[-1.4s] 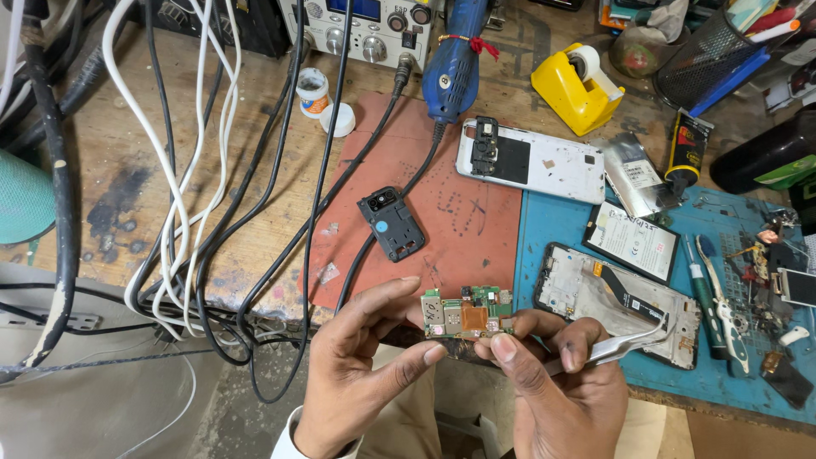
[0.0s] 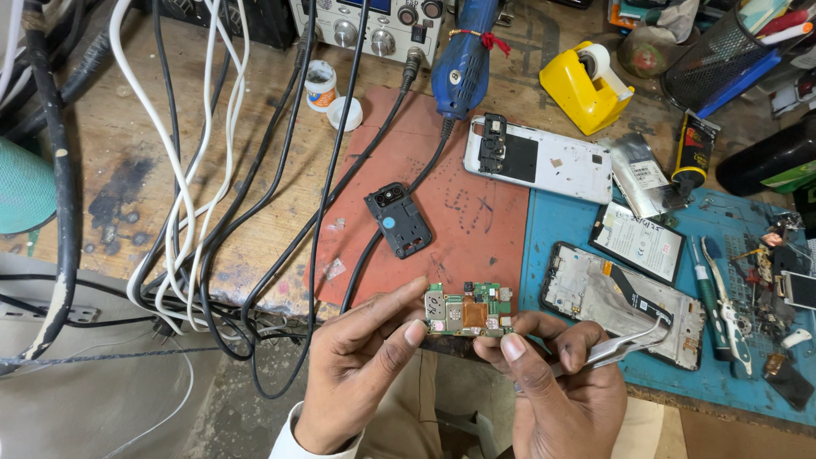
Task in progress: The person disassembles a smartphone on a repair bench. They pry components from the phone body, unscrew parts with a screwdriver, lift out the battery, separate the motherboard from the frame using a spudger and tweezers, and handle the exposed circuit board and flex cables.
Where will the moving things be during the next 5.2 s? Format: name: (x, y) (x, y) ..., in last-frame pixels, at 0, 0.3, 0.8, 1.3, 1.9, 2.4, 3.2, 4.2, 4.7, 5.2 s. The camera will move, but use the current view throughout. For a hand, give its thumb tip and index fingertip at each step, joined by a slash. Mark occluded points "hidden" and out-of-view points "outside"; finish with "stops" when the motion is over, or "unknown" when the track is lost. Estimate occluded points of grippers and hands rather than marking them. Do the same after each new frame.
green phone motherboard: (467, 310) (466, 309) (464, 307) (463, 309) (466, 310) (474, 315) (423, 325) (479, 344) (483, 351) (485, 353)
curved metal tweezers: (615, 348) (607, 352) (596, 353) (591, 355) (597, 354) (625, 407) outside (663, 389) (676, 403) (681, 418)
left hand: (416, 333)/(418, 282) (414, 329)/(416, 280) (414, 324)/(418, 281) (411, 326)/(416, 282) (415, 328)/(419, 284) (448, 368)/(430, 281) (367, 334)/(437, 287) (408, 326)/(488, 317) (411, 337)/(478, 328) (415, 341)/(476, 332)
right hand: (520, 345)/(564, 358) (516, 344)/(561, 358) (508, 344)/(555, 356) (511, 346)/(556, 360) (512, 344)/(555, 358) (505, 370)/(561, 384) (579, 391)/(635, 412) (538, 377)/(597, 386) (545, 383)/(609, 398) (547, 379)/(608, 397)

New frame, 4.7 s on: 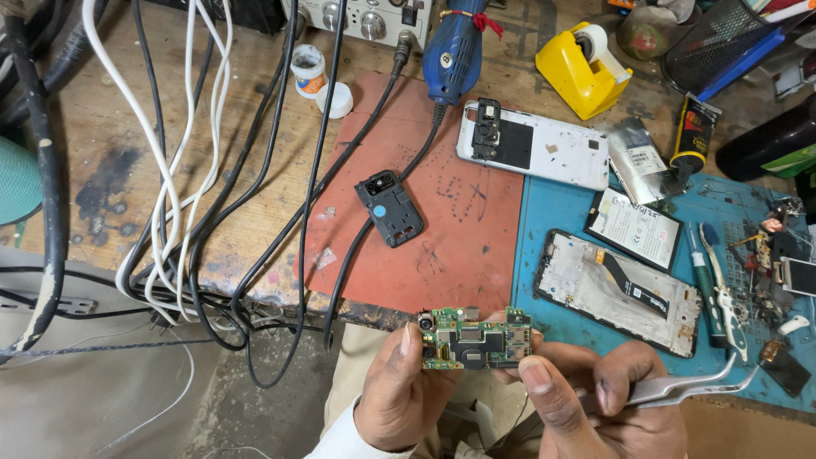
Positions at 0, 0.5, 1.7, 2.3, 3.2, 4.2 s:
green phone motherboard: (476, 339) (478, 341) (478, 340) (486, 330) (456, 276) (456, 276)
curved metal tweezers: (668, 389) (673, 404) (676, 407) (676, 387) (727, 273) (740, 294)
left hand: (404, 326)/(471, 317) (408, 330)/(470, 320) (410, 330)/(474, 326) (420, 339)/(462, 293) (465, 319)/(404, 220) (472, 328)/(421, 221)
right hand: (538, 370)/(601, 385) (540, 367)/(601, 384) (542, 365)/(604, 383) (558, 338)/(603, 368) (764, 264)/(714, 271) (732, 317)/(743, 316)

